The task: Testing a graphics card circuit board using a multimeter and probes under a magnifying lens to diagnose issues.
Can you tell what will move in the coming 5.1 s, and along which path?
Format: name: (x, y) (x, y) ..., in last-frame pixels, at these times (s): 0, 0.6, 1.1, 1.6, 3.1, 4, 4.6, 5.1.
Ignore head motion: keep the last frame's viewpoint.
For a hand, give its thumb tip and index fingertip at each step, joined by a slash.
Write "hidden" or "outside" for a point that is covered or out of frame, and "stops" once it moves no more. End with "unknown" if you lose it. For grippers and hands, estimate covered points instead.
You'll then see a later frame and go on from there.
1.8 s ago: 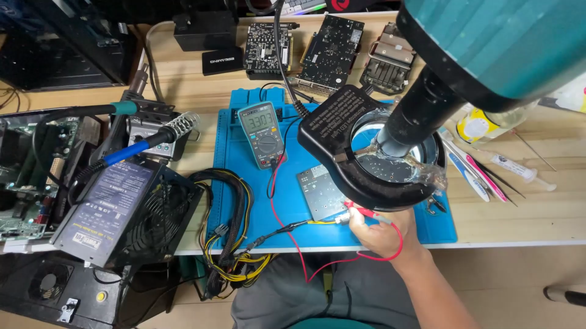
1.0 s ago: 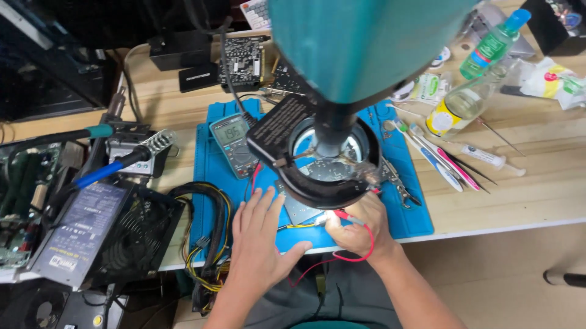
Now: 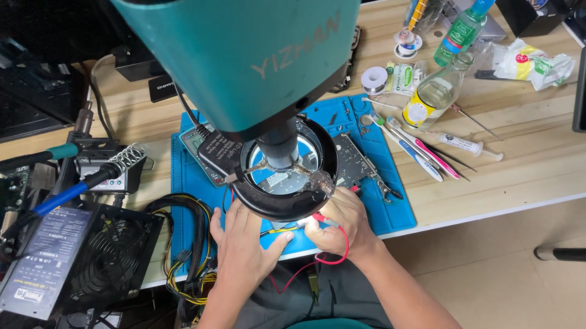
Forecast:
red multimeter probe: (326, 220) (325, 220) (323, 227) (313, 221) (307, 223) (312, 220) stops
left hand: (288, 238)/(266, 204) (286, 235)/(265, 202) (285, 229)/(265, 196) (285, 226)/(261, 196) (282, 235)/(257, 202) outside outside outside
right hand: (322, 214)/(327, 222) (320, 214)/(324, 221) (315, 217)/(310, 227) (293, 214)/(300, 213) (289, 216)/(295, 221) (293, 213)/(301, 221) stops

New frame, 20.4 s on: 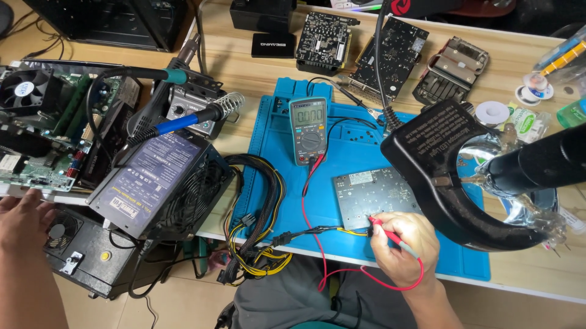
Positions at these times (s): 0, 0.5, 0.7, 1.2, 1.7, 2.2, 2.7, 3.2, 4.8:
red multimeter probe: (394, 237) (393, 236) (392, 236) (392, 235) (392, 234) (392, 235) (393, 235) (393, 235) (466, 247)
right hand: (377, 223)/(381, 231) (377, 221)/(381, 232) (377, 220)/(380, 232) (378, 219)/(380, 232) (378, 219)/(381, 233) (378, 220)/(381, 232) (379, 220)/(382, 232) (379, 219)/(381, 231) (475, 240)/(479, 230)

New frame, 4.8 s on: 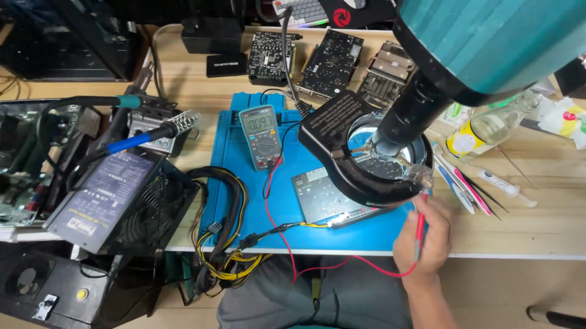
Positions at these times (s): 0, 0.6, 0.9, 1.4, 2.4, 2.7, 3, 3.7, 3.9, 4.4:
red multimeter probe: (420, 226) (384, 301) (364, 276) stops
graphics card with red stripe: (348, 187) (348, 187) (348, 187) (347, 189) (353, 189) (348, 191) (345, 193) (355, 197) (355, 194) (348, 189)
right hand: (416, 215)/(418, 205) (409, 324)/(392, 295) (425, 268)/(416, 256) (400, 207)/(418, 187) (394, 212)/(413, 192) (395, 212)/(413, 191) (410, 212)/(419, 197) (422, 204)/(418, 188) stops

